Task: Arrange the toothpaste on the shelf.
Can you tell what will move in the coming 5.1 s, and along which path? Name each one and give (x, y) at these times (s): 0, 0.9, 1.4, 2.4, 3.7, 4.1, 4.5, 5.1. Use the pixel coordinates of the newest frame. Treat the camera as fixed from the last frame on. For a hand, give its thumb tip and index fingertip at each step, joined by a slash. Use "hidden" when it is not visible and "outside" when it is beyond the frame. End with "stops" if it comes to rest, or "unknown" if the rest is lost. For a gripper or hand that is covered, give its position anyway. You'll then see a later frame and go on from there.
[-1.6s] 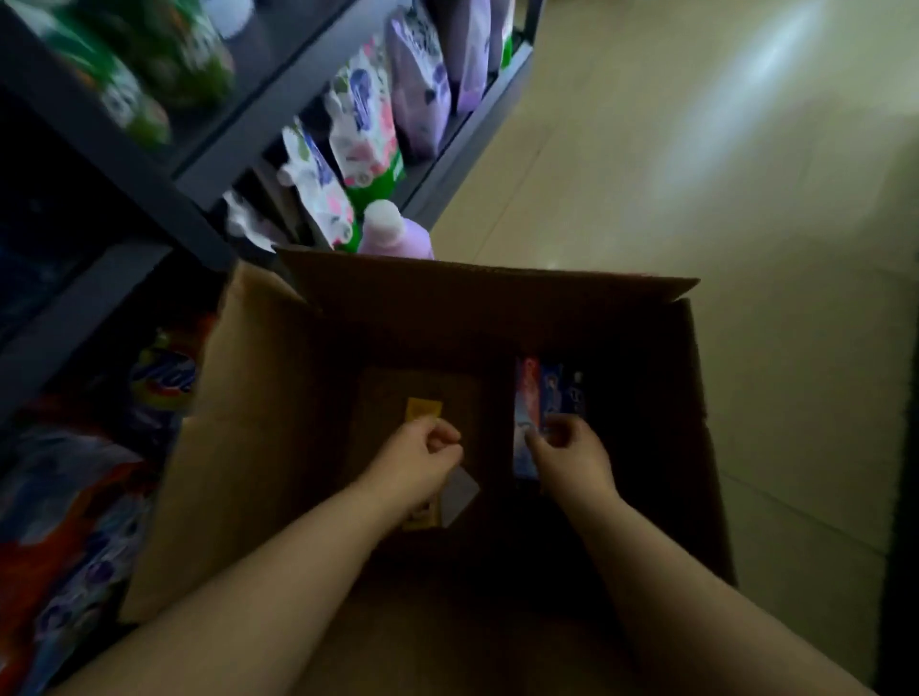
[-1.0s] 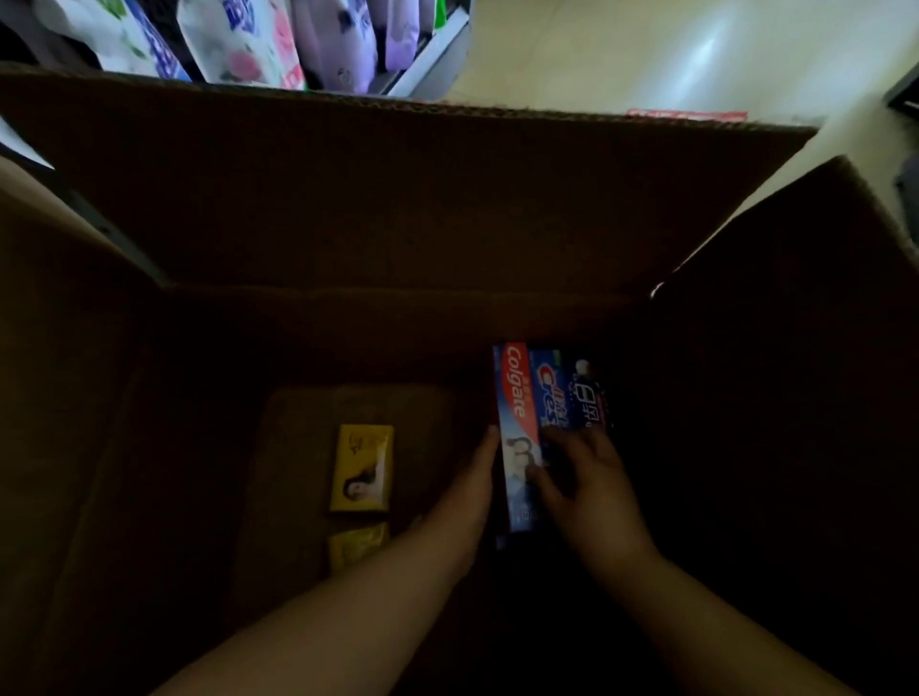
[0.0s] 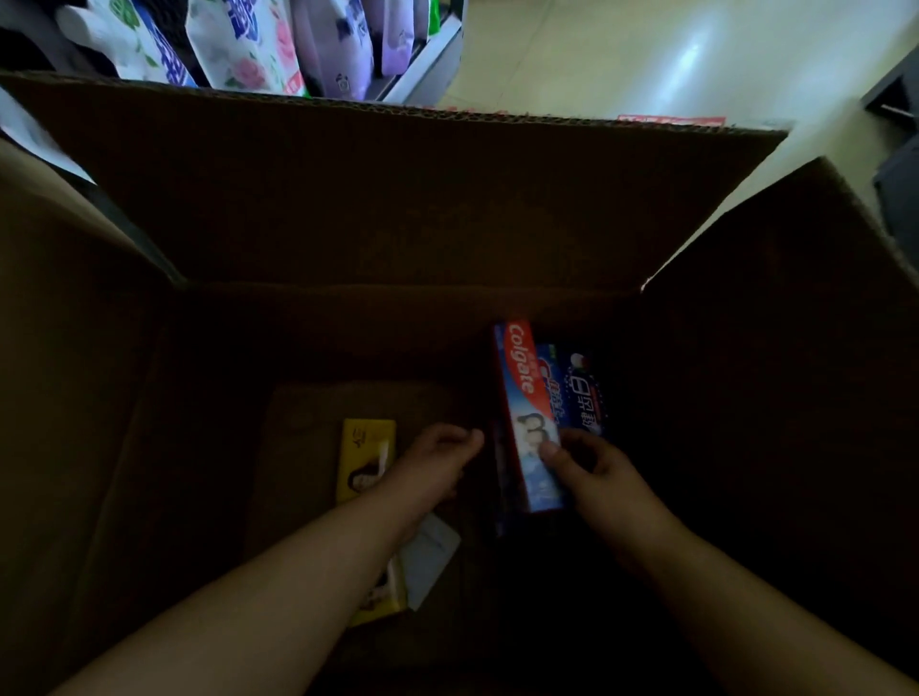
red and blue Colgate toothpaste box: (528, 418) (489, 418) (478, 443) (434, 466) (422, 470) (427, 469) (446, 455) hidden
red and blue Colgate toothpaste box: (487, 428) (446, 422) (440, 423) hidden hidden hidden (401, 436) hidden
left hand: (478, 426)/(477, 437) (466, 450)/(482, 441) (463, 454)/(472, 454) (435, 467)/(444, 464) (422, 473)/(428, 466) (426, 480)/(434, 468) (449, 471)/(451, 461) unknown
right hand: (540, 440)/(540, 428) (492, 444)/(488, 442) (475, 472)/(487, 443) (528, 496)/(566, 442) (533, 488)/(571, 438) (521, 433)/(517, 437) (406, 534)/(441, 457) unknown

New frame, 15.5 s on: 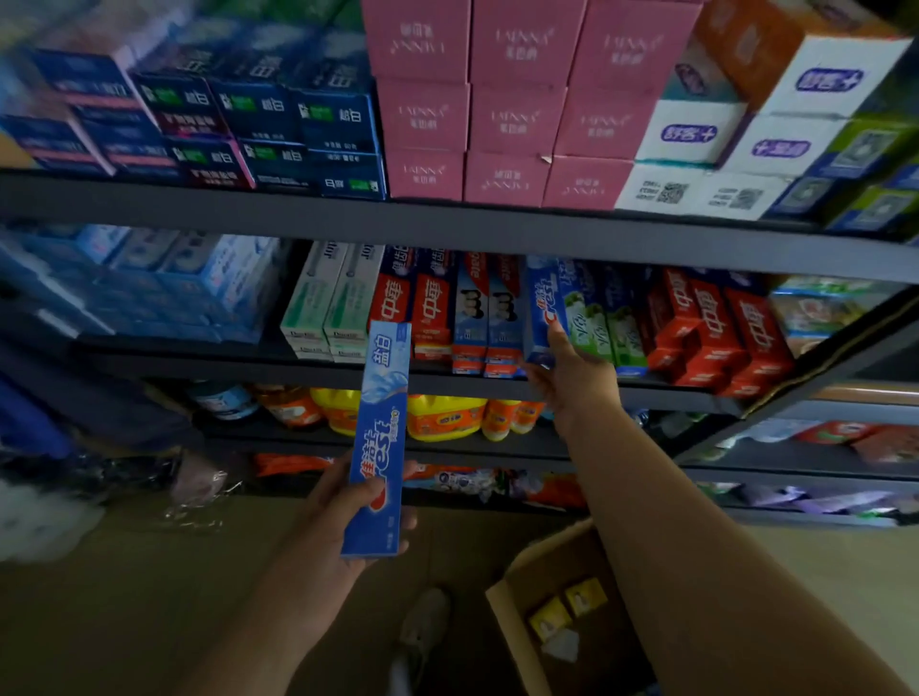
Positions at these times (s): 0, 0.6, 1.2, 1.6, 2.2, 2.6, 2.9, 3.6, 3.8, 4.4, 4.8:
blue Crest toothpaste box: (379, 439) (405, 413) (519, 355) (553, 323) (551, 304) (550, 298) (550, 298) hidden hidden hidden hidden
green and blue Crest toothpaste box: outside outside outside outside outside outside outside outside outside (639, 685) outside
left hand: (383, 489)/(393, 446) (408, 455)/(419, 423) (522, 374)/(523, 369) (519, 342)/(531, 348) (415, 443)/(429, 430) (430, 441)/(445, 433) (516, 485)/(528, 490) (628, 657)/(634, 662) (632, 671)/(637, 673) (645, 692)/(645, 685) (648, 682)/(639, 675)
right hand: (541, 324)/(538, 337) (544, 341)/(533, 360) (527, 419)/(513, 423) (559, 368)/(549, 375) (560, 317)/(568, 329) (575, 309)/(572, 319) (663, 518)/(665, 517) outside outside (639, 691)/(650, 688) outside

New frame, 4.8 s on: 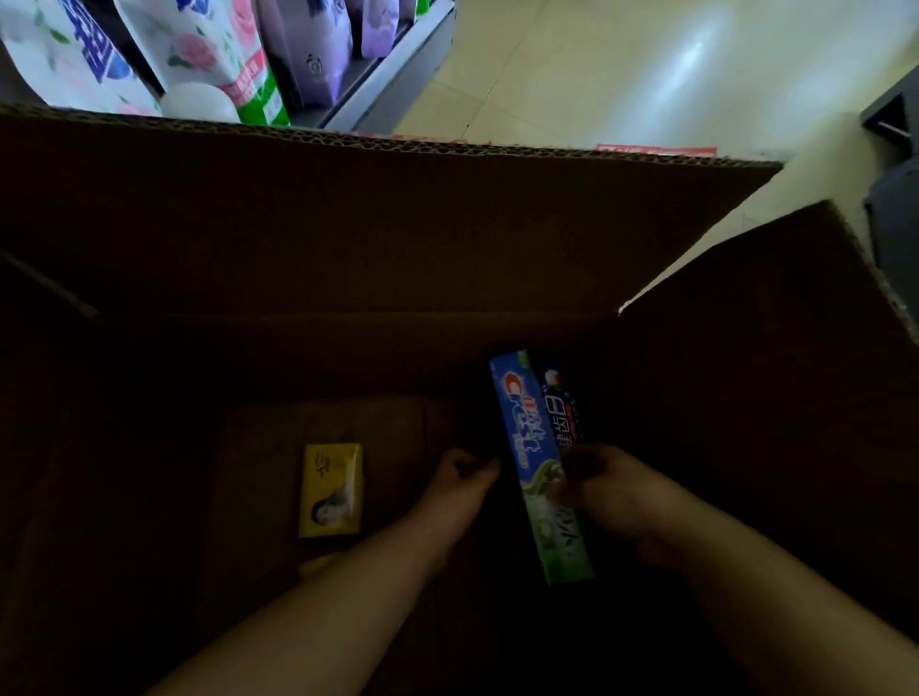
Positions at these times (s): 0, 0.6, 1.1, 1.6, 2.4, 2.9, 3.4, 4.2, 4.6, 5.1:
green and blue Crest toothpaste box: (541, 466) (543, 455) (532, 460) (501, 465) (436, 501) (597, 484) (656, 492) (645, 482) hidden hidden
green and blue Crest toothpaste box: (508, 445) (496, 472) (514, 493) (487, 506) (539, 511) (579, 515) (621, 522) (576, 525) hidden hidden
green and blue Crest toothpaste box: hidden hidden hidden (501, 467) (501, 467) (501, 467) (538, 491) hidden hidden hidden
left hand: (497, 447)/(483, 451) (503, 478)/(492, 469) (474, 461)/(492, 470) (490, 431)/(514, 446) (447, 486)/(450, 468) (484, 506)/(486, 506) (558, 477)/(521, 482) (495, 502)/(474, 478) unknown
right hand: (545, 487)/(546, 462) (546, 479)/(534, 467) (522, 466)/(522, 434) (492, 485)/(490, 465) (448, 515)/(462, 488) (581, 515)/(562, 526) (655, 507)/(605, 517) (604, 550)/(555, 542) unknown

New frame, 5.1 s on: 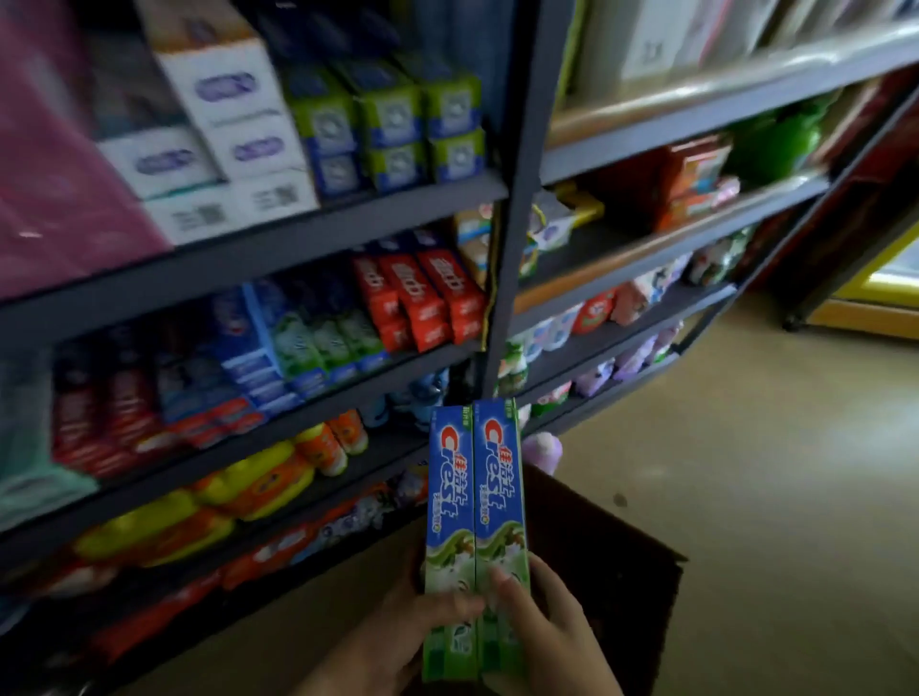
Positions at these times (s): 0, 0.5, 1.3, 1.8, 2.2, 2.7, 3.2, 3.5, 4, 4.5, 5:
green and blue Crest toothpaste box: (501, 538) (335, 512) (318, 338) (314, 330) (310, 323) (311, 318) (309, 318) (301, 316) stops
green and blue Crest toothpaste box: hidden hidden (324, 370) (318, 357) (316, 350) hidden hidden hidden hidden hidden hidden
green and blue Crest toothpaste box: (452, 541) (102, 642) (0, 469) outside outside outside outside (11, 460) (246, 334) (324, 292) (316, 297)
left hand: (510, 628)/(485, 549) (360, 580)/(354, 522) (307, 544)/(304, 501) (317, 576)/(294, 538) (304, 579)/(284, 550) (286, 560)/(281, 523) (268, 551)/(273, 512) (301, 507)/(286, 482) (371, 365)/(364, 364) (328, 378)/(318, 326) (341, 386)/(311, 329)
right hand: (480, 584)/(485, 548) (325, 667)/(380, 543) (351, 391)/(345, 396) (323, 354)/(328, 367) (319, 345)/(333, 378) (311, 329)/(343, 361) (312, 330)/(339, 355) (337, 374)/(339, 397) (360, 422)/(357, 434) (383, 331)/(386, 360) (357, 328)/(363, 353)

